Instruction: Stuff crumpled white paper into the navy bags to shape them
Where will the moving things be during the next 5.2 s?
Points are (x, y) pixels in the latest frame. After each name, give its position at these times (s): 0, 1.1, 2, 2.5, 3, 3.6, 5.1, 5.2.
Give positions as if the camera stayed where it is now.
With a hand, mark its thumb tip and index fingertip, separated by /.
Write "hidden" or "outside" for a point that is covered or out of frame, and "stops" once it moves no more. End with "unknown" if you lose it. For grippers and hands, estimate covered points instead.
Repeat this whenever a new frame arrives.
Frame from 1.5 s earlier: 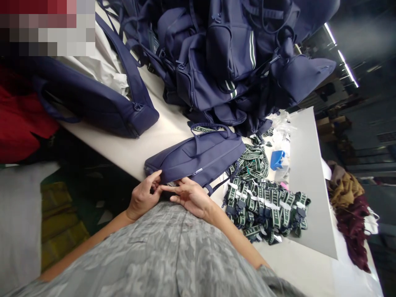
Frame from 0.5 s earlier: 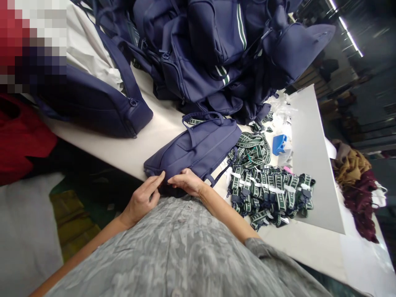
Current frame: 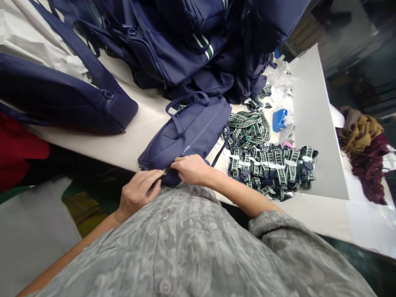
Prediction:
navy zippered bag with handles: (187, 139) (196, 146) (188, 147) (175, 150) (167, 152) (170, 147) (173, 146) (173, 146)
left hand: (158, 182)/(163, 173) (153, 191)/(151, 190) (152, 194)/(157, 190) (136, 196)/(142, 188) (160, 117)/(153, 117) (155, 116)/(154, 120) (164, 121)/(167, 124) (163, 122)/(167, 123)
right hand: (181, 170)/(174, 171) (195, 152)/(188, 153) (189, 153)/(181, 153) (183, 152)/(175, 152) (174, 119)/(169, 119) (173, 122)/(170, 124) (178, 125)/(173, 126) (178, 124)/(173, 125)

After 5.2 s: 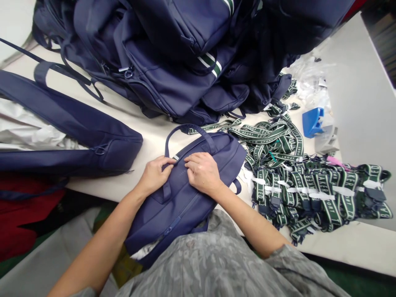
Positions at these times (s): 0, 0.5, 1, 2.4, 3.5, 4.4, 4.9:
navy zippered bag with handles: (184, 195) (180, 192) (179, 192) (190, 192) (197, 177) (204, 185) (211, 180)
crumpled white paper: (145, 251) (145, 251) (145, 251) (143, 241) (172, 233) (178, 240) (178, 244)
left hand: (171, 166)/(176, 162) (169, 159)/(172, 157) (170, 158)/(174, 158) (181, 161)/(183, 154) (185, 158)/(187, 159) (167, 243)/(156, 228) (178, 230)/(172, 220)
right hand: (188, 167)/(183, 168) (181, 156)/(180, 155) (178, 181)/(176, 161) (246, 196)/(249, 187) (221, 166)/(233, 152) (192, 218)/(194, 208) (201, 213)/(198, 210)

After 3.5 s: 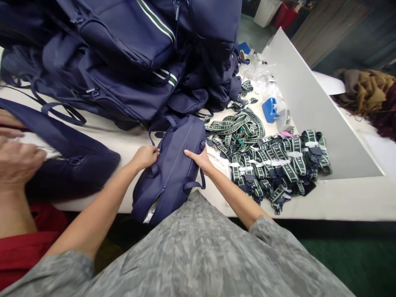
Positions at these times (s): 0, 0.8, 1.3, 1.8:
navy zippered bag with handles: (171, 167) (173, 168) (179, 163) (176, 170)
left hand: (158, 153)/(161, 155) (145, 220)/(135, 212) (153, 208)/(148, 201) unknown
right hand: (187, 151)/(200, 141) (166, 196)/(166, 188) (172, 190)/(170, 189) (165, 192)/(170, 197)

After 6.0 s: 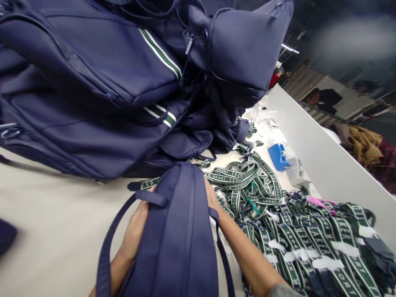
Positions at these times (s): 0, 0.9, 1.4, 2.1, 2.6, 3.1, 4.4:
navy zippered bag with handles: (178, 243) outside outside outside outside outside outside
left hand: (149, 203)/(158, 191) outside unknown

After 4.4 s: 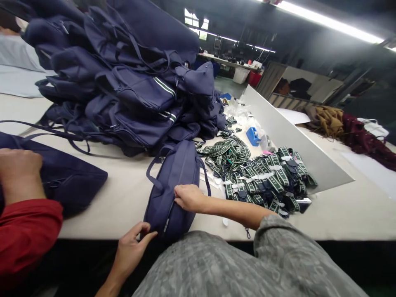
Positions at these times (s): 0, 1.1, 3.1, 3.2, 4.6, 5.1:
navy zippered bag with handles: (174, 188) (173, 188) (176, 192) (178, 193) (175, 198) (173, 196)
left hand: (156, 230)/(147, 235) (154, 230)/(148, 235) (173, 162)/(176, 162) (174, 163)/(176, 161) (172, 168)/(175, 164) (170, 168)/(172, 162)
right hand: (176, 200)/(177, 197) (173, 196)/(175, 198) (173, 135)/(174, 137) (178, 136)/(179, 140) (185, 147)/(188, 146) (186, 143)/(189, 140)

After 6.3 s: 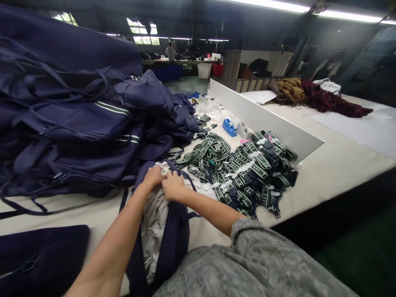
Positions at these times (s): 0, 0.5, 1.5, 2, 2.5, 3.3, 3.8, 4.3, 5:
navy zippered bag with handles: (161, 227) (163, 225) hidden hidden (159, 212) (150, 219) (151, 218) (139, 235) (144, 238)
crumpled white paper: (155, 219) hidden hidden hidden (158, 209) (146, 208) (148, 201) (147, 206) (147, 214)
right hand: (165, 194)/(164, 183) (168, 180)/(168, 177) unknown

